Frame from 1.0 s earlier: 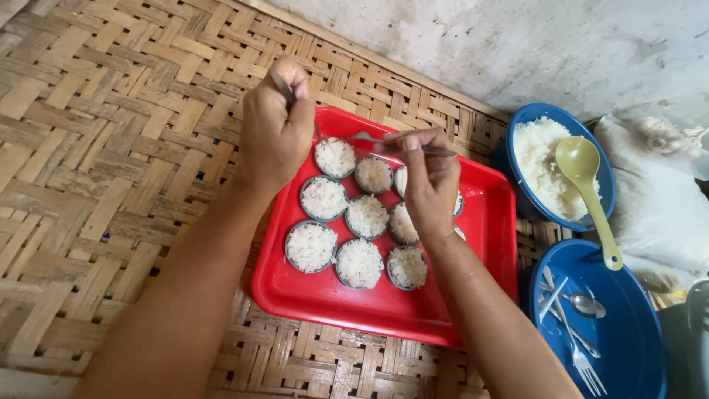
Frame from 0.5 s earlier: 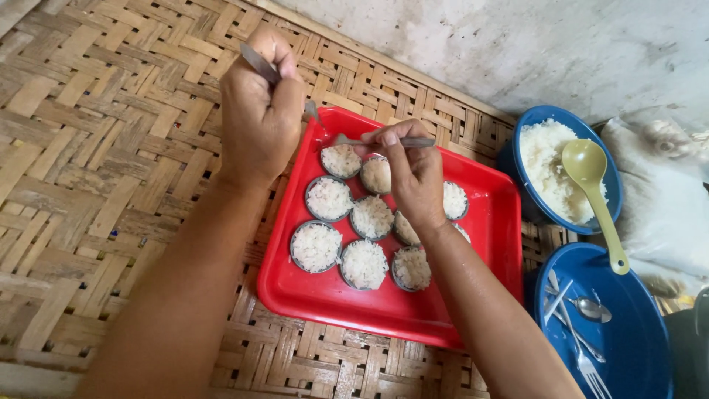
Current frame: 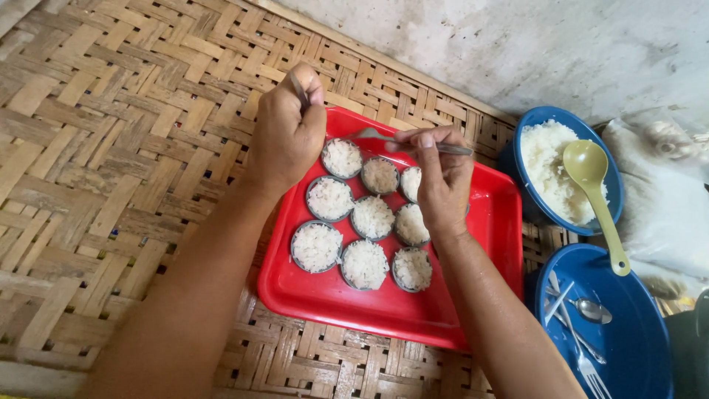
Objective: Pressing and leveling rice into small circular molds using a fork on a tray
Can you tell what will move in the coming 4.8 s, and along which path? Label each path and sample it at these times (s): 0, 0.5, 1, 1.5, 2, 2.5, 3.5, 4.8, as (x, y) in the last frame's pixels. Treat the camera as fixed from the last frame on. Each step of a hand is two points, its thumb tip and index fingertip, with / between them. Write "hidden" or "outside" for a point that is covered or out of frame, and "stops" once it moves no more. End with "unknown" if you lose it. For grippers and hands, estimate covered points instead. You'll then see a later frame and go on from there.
metal fork: (305, 102) (305, 103) (304, 104) (320, 115) (322, 156) (322, 161) (316, 162) (282, 138)
metal fork: (410, 143) (405, 143) (402, 146) (419, 171) (408, 190) (411, 197) (412, 199) (394, 175)
left hand: (314, 100)/(316, 108) (314, 104)/(315, 110) (315, 105)/(316, 111) (329, 111)/(328, 123) (330, 148)/(330, 161) (335, 161)/(332, 174) (327, 162)/(325, 173) (294, 145)/(296, 159)
right hand: (424, 139)/(426, 143) (419, 139)/(419, 144) (416, 143)/(414, 147) (435, 163)/(435, 163) (422, 182)/(410, 181) (431, 187)/(417, 188) (432, 190)/(417, 190) (410, 172)/(398, 174)

